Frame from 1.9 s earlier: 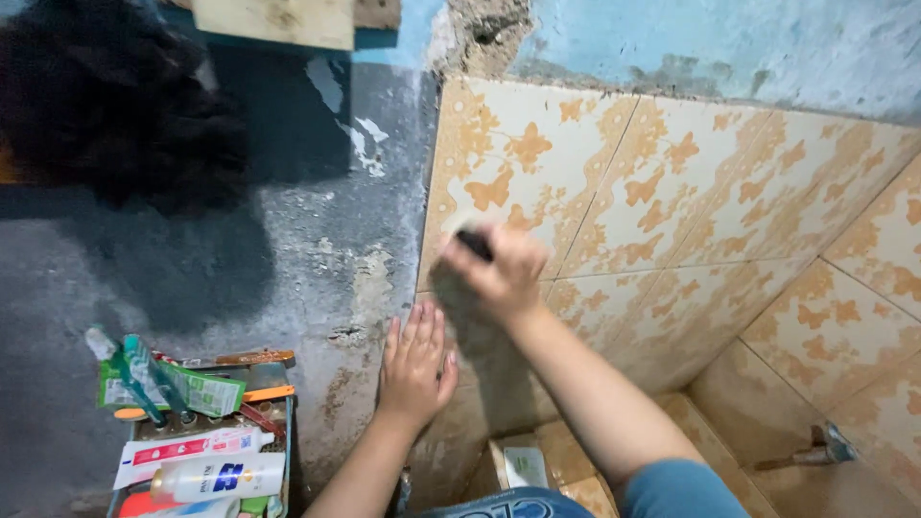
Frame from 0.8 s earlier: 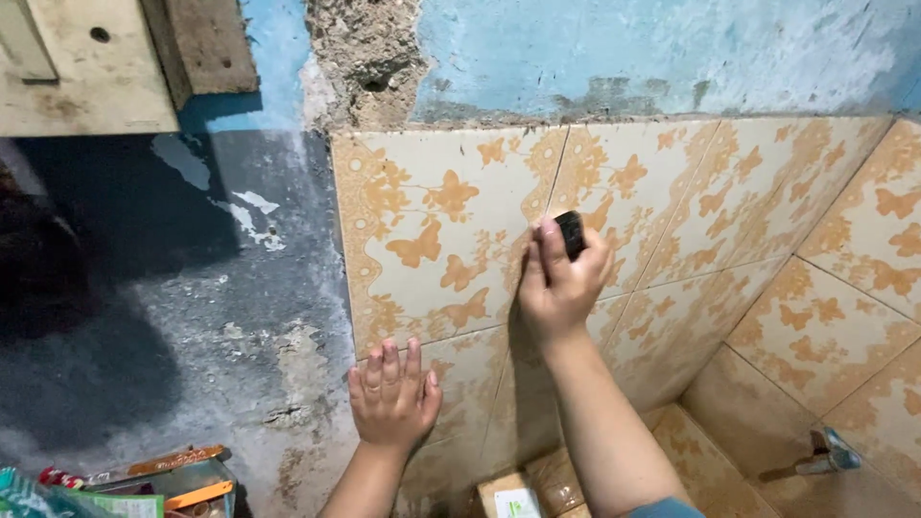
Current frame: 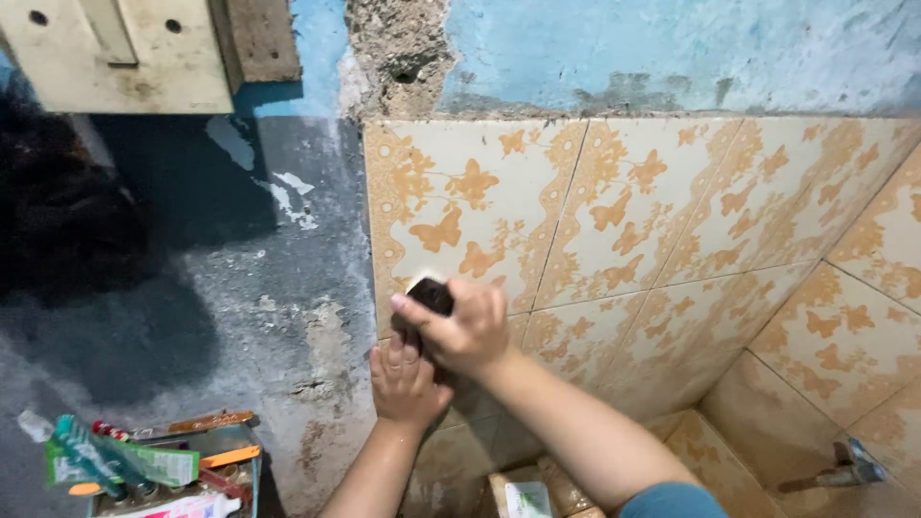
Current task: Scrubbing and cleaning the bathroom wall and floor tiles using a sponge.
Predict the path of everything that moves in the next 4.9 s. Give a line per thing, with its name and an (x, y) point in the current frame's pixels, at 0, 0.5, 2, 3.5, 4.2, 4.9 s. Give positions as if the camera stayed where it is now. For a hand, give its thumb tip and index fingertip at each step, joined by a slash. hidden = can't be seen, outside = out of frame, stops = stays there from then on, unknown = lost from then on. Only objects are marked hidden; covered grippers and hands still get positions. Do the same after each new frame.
black scrub brush: (430, 296) (401, 295) (498, 281) (495, 320) (402, 394) (396, 362)
left hand: (444, 368)/(427, 342) (453, 369)/(424, 335) (456, 352)/(444, 320) (447, 399)/(437, 362) (410, 460)/(397, 424) (383, 488)/(365, 444)
right hand: (411, 315)/(400, 295) (379, 315)/(363, 300) (465, 292)/(466, 275) (472, 332)/(471, 314) (402, 411)/(374, 407) (398, 382)/(362, 373)

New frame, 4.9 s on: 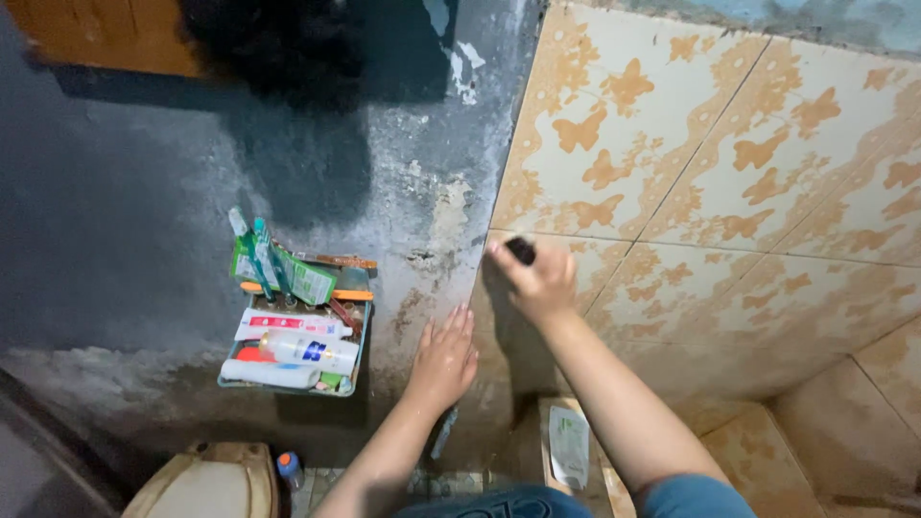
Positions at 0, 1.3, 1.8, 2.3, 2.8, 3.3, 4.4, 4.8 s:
black scrub brush: (520, 250) (507, 264) (533, 274) (566, 259) (594, 255) (601, 296) (728, 271) (618, 265)
left hand: (472, 355)/(467, 314) (477, 331)/(468, 290) (484, 327)/(484, 287) (485, 330)/(483, 292) (485, 335)/(483, 297) (503, 348)/(501, 300) (566, 285)/(572, 247) (561, 273)/(560, 236)
right hand: (514, 270)/(490, 249) (492, 275)/(480, 260) (514, 282)/(505, 268) (539, 263)/(534, 250) (563, 256)/(575, 235) (578, 304)/(580, 285) (699, 263)/(732, 260) (602, 273)/(594, 263)

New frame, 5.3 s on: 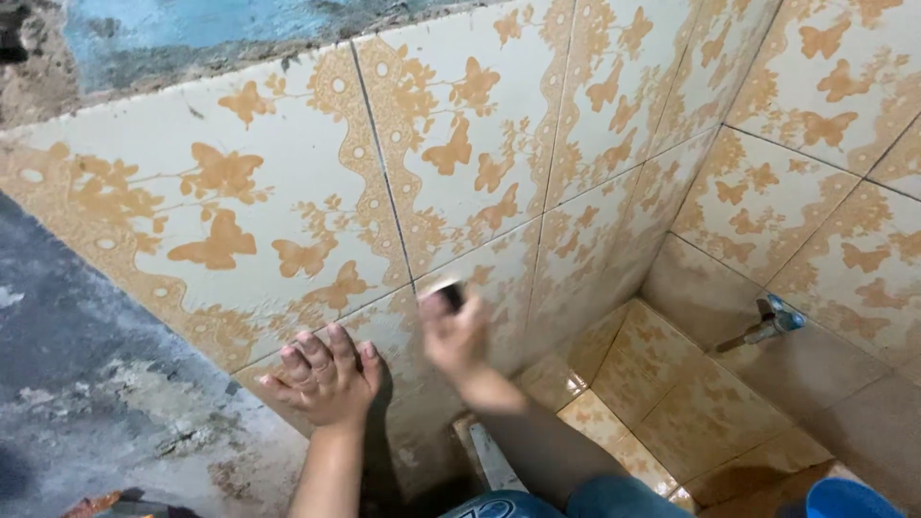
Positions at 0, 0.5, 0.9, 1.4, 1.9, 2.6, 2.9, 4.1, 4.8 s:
black scrub brush: (449, 296) (439, 285) (407, 254) (353, 247) (275, 271) (472, 213) (435, 240) (589, 180) (647, 172)
left hand: (364, 345)/(329, 326) (328, 361)/(294, 331) (315, 370)/(282, 343) (309, 374)/(269, 350) (305, 376)/(268, 345) (377, 328)/(333, 300) (425, 327)/(400, 288) (515, 309)/(510, 271) (533, 317)/(532, 278)
right hand: (429, 302)/(437, 290) (411, 298)/(411, 282) (365, 270)/(360, 246) (315, 277)/(292, 254) (264, 297)/(212, 277) (422, 232)/(428, 205) (403, 269)/(396, 241) (557, 191)/(580, 174) (630, 176)/(650, 152)

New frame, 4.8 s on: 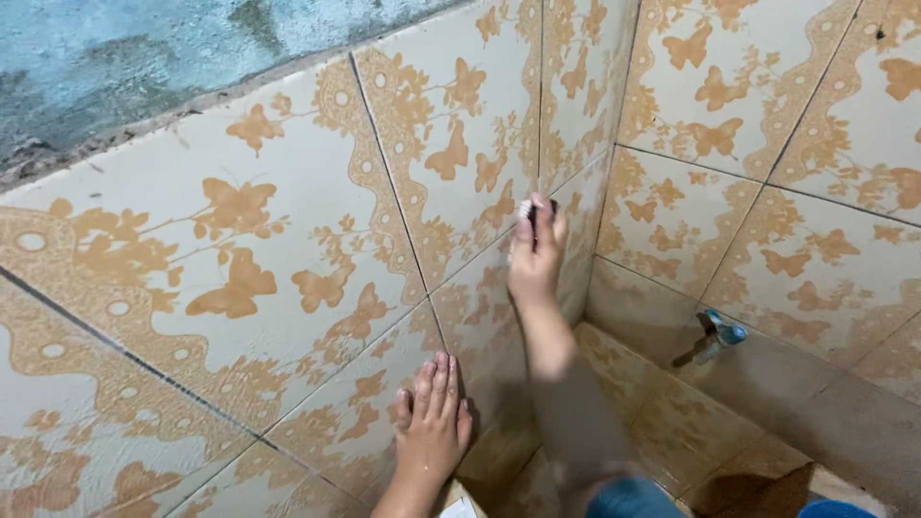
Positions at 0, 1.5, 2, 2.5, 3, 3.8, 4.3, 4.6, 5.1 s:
black scrub brush: (538, 216) (520, 308) (523, 335) (546, 325) (552, 268) (393, 386) (319, 436) (345, 363) (285, 438)
left hand: (463, 403)/(448, 361) (492, 410)/(480, 365) (494, 409)/(484, 364) (474, 418)/(455, 377) (435, 439)/(407, 403) (346, 490)/(296, 469) outside outside outside
right hand: (523, 222)/(533, 196) (507, 314)/(518, 292) (525, 326)/(532, 311) (551, 316)/(557, 302) (547, 263)/(556, 243) (373, 407)/(367, 393) (312, 437)/(298, 441) (324, 375)/(310, 354) (267, 449)/(240, 441)

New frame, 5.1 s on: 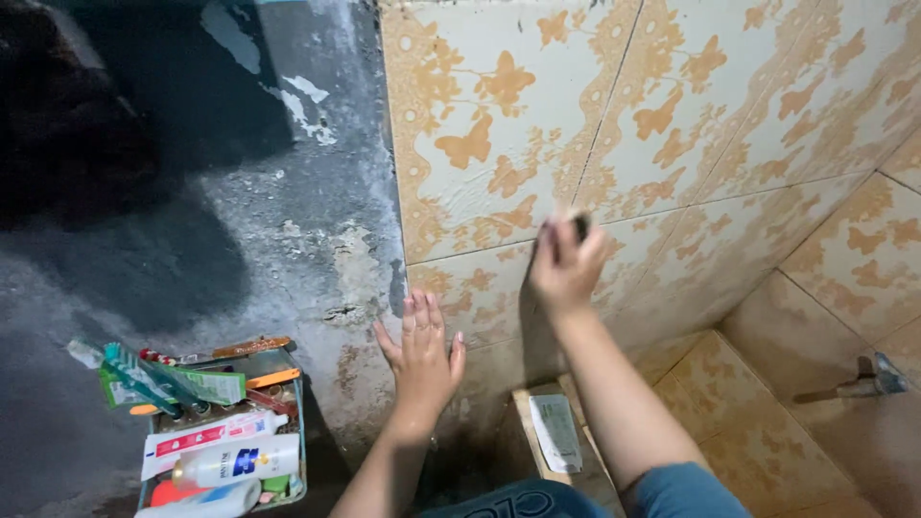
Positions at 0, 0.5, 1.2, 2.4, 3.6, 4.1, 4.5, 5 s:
black scrub brush: (576, 227) (503, 274) (515, 258) (540, 297) (496, 352) (487, 372) (505, 357) outside
left hand: (460, 336)/(429, 295) (451, 347)/(418, 307) (440, 401)/(401, 367) (444, 417)/(412, 383) (423, 450)/(392, 415) (423, 455)/(389, 420) (466, 454)/(437, 411) (551, 497)/(543, 447)
right hand: (543, 232)/(554, 210) (486, 292)/(474, 278) (490, 277)/(485, 260) (517, 311)/(507, 303) (488, 369)/(468, 367) (481, 391)/(468, 392) (502, 378)/(486, 353) outside/(643, 501)

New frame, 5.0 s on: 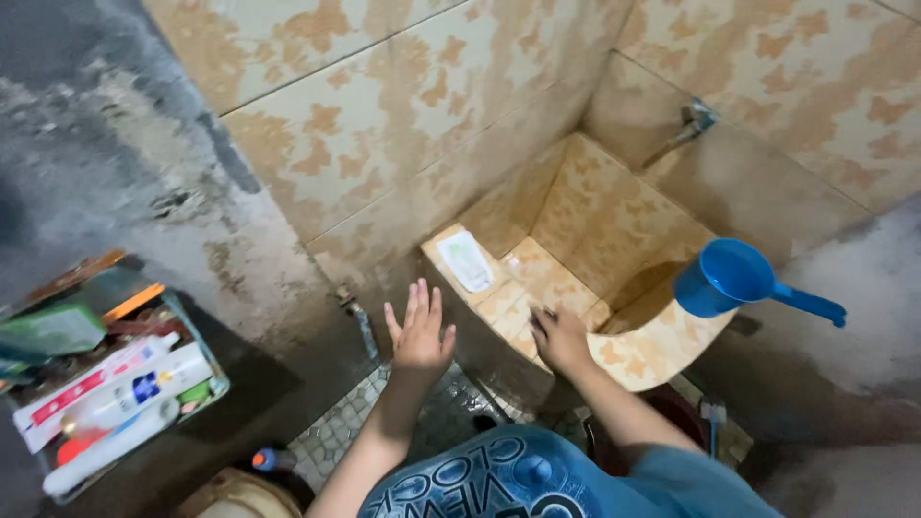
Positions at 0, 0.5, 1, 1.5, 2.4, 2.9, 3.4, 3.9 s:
black scrub brush: (544, 319) (537, 339) (583, 324) (501, 333) (488, 318) stops
white and green plastic pouch: (465, 262) (465, 262) (465, 262) (465, 262) (445, 249) (446, 288) (455, 285) (451, 281)
left hand: (451, 327)/(434, 289) (492, 348)/(479, 312) (481, 344)/(461, 322) (467, 333)/(454, 319) (476, 318)/(459, 320) (441, 291)/(427, 299) (435, 281)/(435, 283) (431, 271)/(426, 266)
right hand: (532, 328)/(534, 309) (526, 341)/(532, 330) (577, 327)/(577, 309) (510, 302)/(503, 293) (463, 246)/(467, 244) (470, 283)/(466, 276) (453, 253)/(454, 231) (450, 285)/(445, 281)

